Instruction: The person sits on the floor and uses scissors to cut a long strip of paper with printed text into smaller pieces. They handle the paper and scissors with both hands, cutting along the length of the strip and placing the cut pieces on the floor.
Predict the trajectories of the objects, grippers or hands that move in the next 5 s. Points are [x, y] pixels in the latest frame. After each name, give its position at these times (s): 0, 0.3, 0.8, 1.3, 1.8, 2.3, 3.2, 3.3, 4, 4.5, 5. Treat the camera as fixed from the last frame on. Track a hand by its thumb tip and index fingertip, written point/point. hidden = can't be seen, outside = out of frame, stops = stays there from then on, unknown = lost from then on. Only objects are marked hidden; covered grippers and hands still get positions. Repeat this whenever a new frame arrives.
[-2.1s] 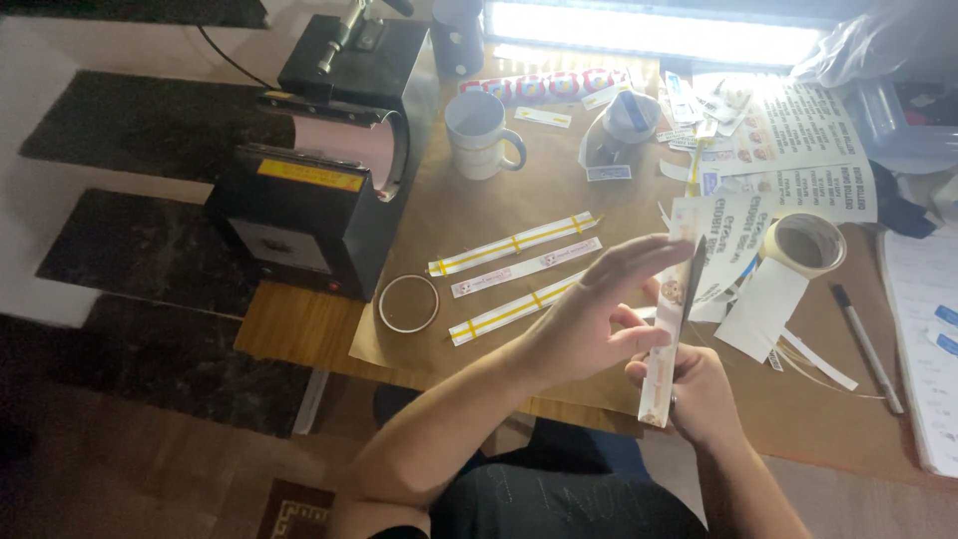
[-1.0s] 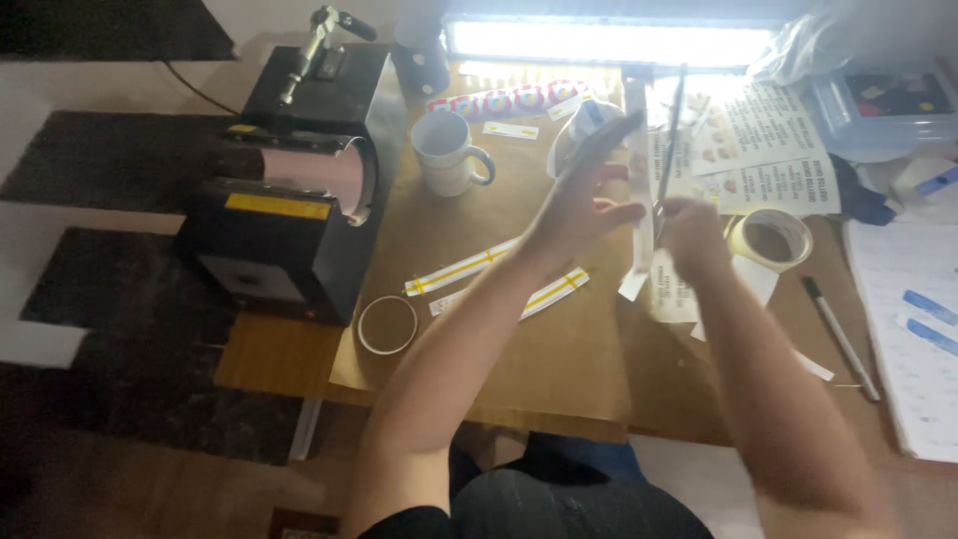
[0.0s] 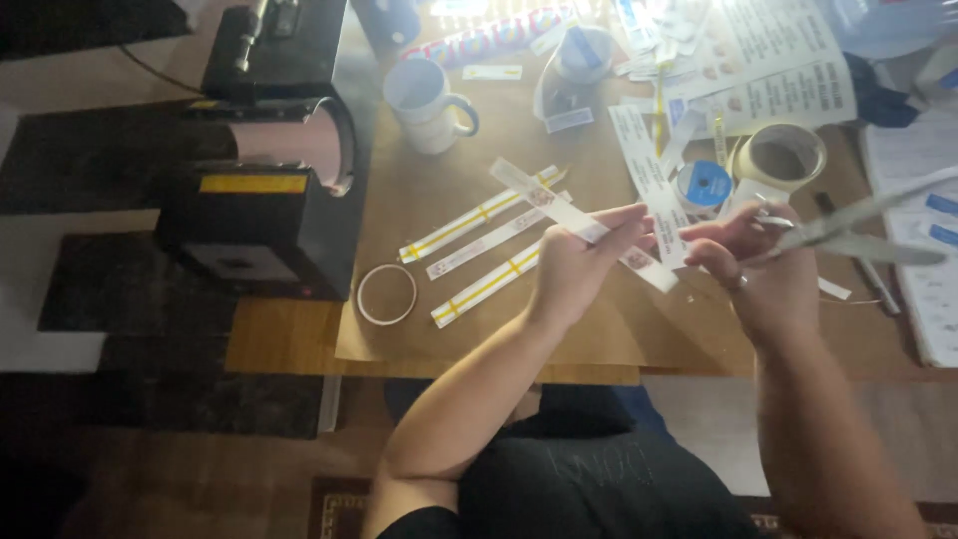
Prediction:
metal scissors: [823, 232] [772, 288] [733, 268] [733, 263] [893, 261] [804, 272] [712, 331] [714, 331] [779, 317] [952, 303] hidden
narrow paper strip with orange text and pictures: [584, 225] [605, 211] [643, 210] [632, 212] [682, 266] [630, 303] [625, 304] [628, 304] [695, 294] [602, 348] [541, 342]
left hand: [641, 226]/[646, 207] [662, 190]/[670, 163] [704, 181]/[713, 156] [706, 184]/[716, 161] [692, 330]/[710, 329] [634, 356]/[647, 326] [674, 282]/[685, 282] [681, 282]/[690, 283] [762, 268]/[762, 281] [651, 361]/[656, 368] [553, 333]/[556, 308]
right hand: [692, 247]/[726, 236] [690, 326]/[684, 325] [667, 320]/[673, 330] [667, 310]/[672, 329] [760, 261]/[760, 239] [664, 273]/[702, 260] [693, 384]/[713, 382] [696, 382]/[715, 382] [742, 364]/[769, 388] [917, 357]/outside [770, 285]/[781, 291]

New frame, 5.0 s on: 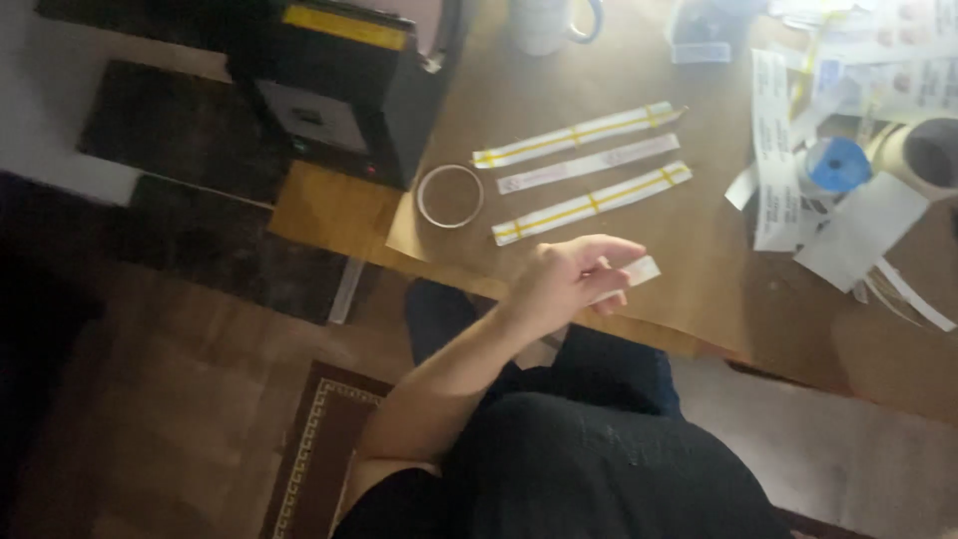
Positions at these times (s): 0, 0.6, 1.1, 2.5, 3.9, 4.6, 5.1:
narrow paper strip with orange text and pictures: [606, 284] [595, 292] [602, 242] [615, 238] stops
wide paper strip with black text: [774, 150] [774, 150] [774, 150] [774, 150] [774, 150] [774, 150] [847, 108]
left hand: [632, 276]/[642, 251] [520, 322]/[533, 292] [437, 348]/[446, 334] [444, 346]/[454, 337] [566, 412]/[575, 398] [549, 359]/[560, 348] [558, 342]/[572, 331]
right hand: [874, 286]/[882, 294] [659, 270]/[661, 274] [672, 213]/[674, 226] [781, 428]/[764, 466] [850, 317]/[870, 305] [753, 202]/[804, 201] [822, 173]/[842, 181]

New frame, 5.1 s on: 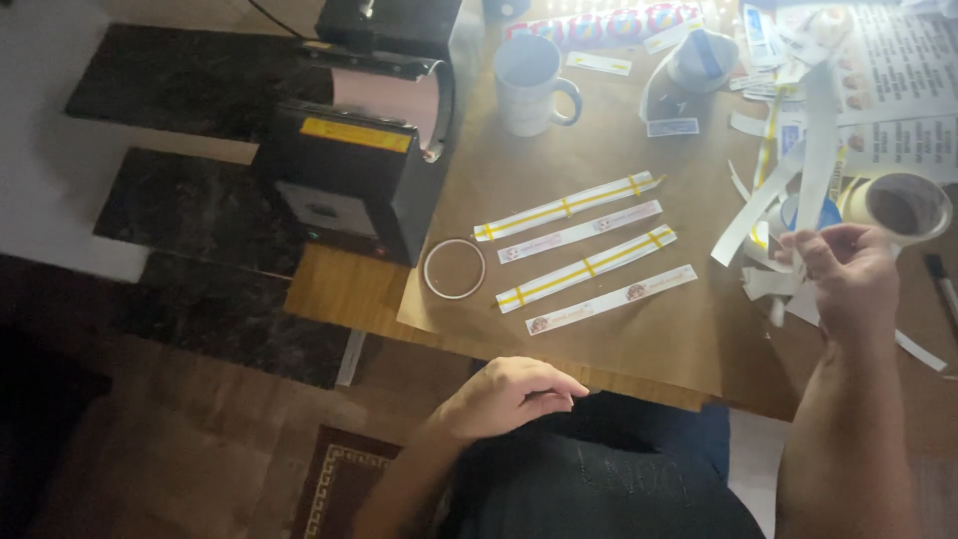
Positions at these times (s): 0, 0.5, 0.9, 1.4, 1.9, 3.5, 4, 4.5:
wide paper strip with black text: [816, 172] [653, 241] [547, 268] [517, 307] [499, 321] [608, 226] [618, 205] [684, 148]
paper strip with blue labels: [757, 207] [757, 207] [765, 197] [885, 187] [932, 135] [905, 164] stops
left hand: [572, 405]/[584, 393] [702, 285]/[670, 289] [621, 302]/[601, 323] [571, 350]/[589, 343] [552, 363]/[571, 358] [634, 265]/[621, 267] [631, 283]/[620, 235] [663, 254]/[677, 197]
right hand: [802, 231]/[821, 237] [677, 321]/[730, 303] [736, 270]/[731, 238] [919, 196]/[938, 197] outside unknown

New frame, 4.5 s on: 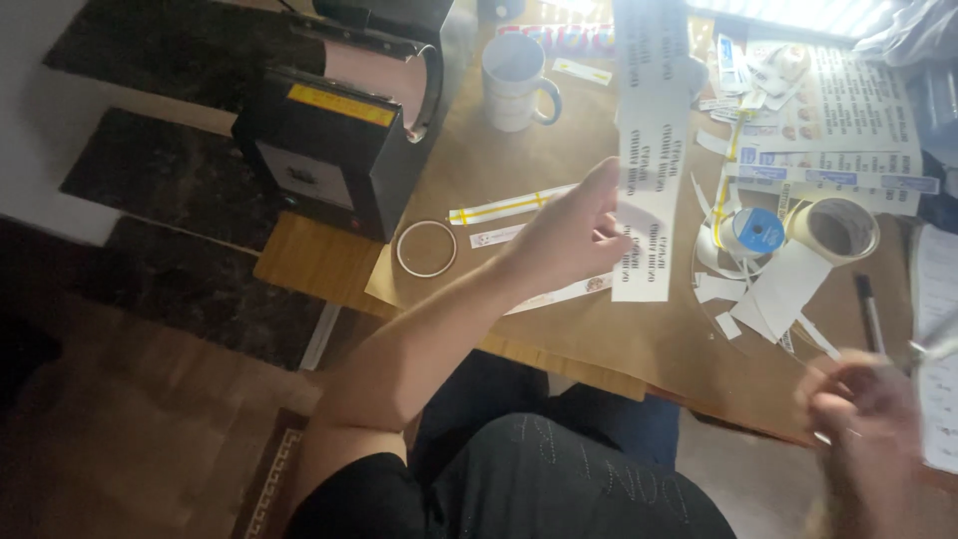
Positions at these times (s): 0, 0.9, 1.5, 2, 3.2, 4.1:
metal scissors: [921, 352] [712, 310] [690, 319] [692, 318] [693, 318] [715, 294]
wide paper strip with black text: [651, 150] [743, 111] [739, 132] [743, 136] [745, 148] [742, 183]
left hand: [621, 240]/[638, 188] [656, 244]/[715, 144] [656, 254]/[711, 160] [661, 262]/[719, 161] [662, 274]/[718, 174] [660, 308]/[717, 208]
right hand: [812, 399]/[817, 384] [654, 363]/[654, 352] [639, 366]/[651, 376] [641, 366]/[653, 376] [640, 355]/[652, 369] [645, 343]/[672, 366]

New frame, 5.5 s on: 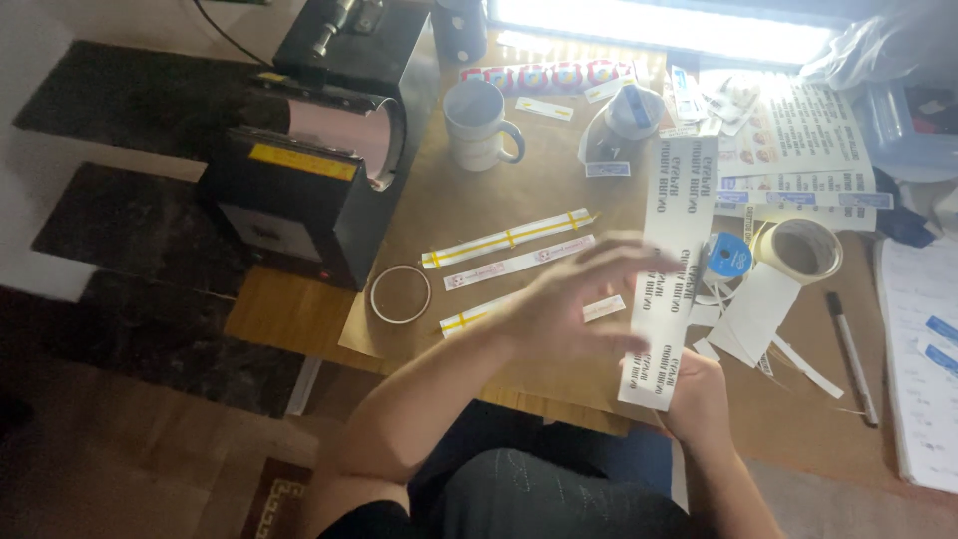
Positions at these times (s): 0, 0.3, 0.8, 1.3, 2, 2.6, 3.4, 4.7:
metal scissors: [693, 299] [683, 298] [682, 287] [695, 278] [719, 237] [751, 312] [674, 350] [734, 377]
wide paper strip with black text: [669, 269] [655, 282] [651, 292] [659, 308] [682, 288] [669, 279] [610, 195] [645, 222]
left hand: [654, 343]/[678, 255] [650, 264]/[662, 215] [646, 280]/[656, 218] [654, 301]/[669, 236] [685, 282]/[697, 215] [673, 265]/[673, 194] [589, 282]/[597, 190] [619, 282]/[642, 221]
right hand: [626, 380]/[634, 376] [633, 385]/[625, 378] [629, 379]/[629, 375] [628, 364]/[632, 363] [642, 316]/[648, 320] [657, 341]/[676, 345] [631, 409]/[631, 406] [720, 421]/[748, 393]

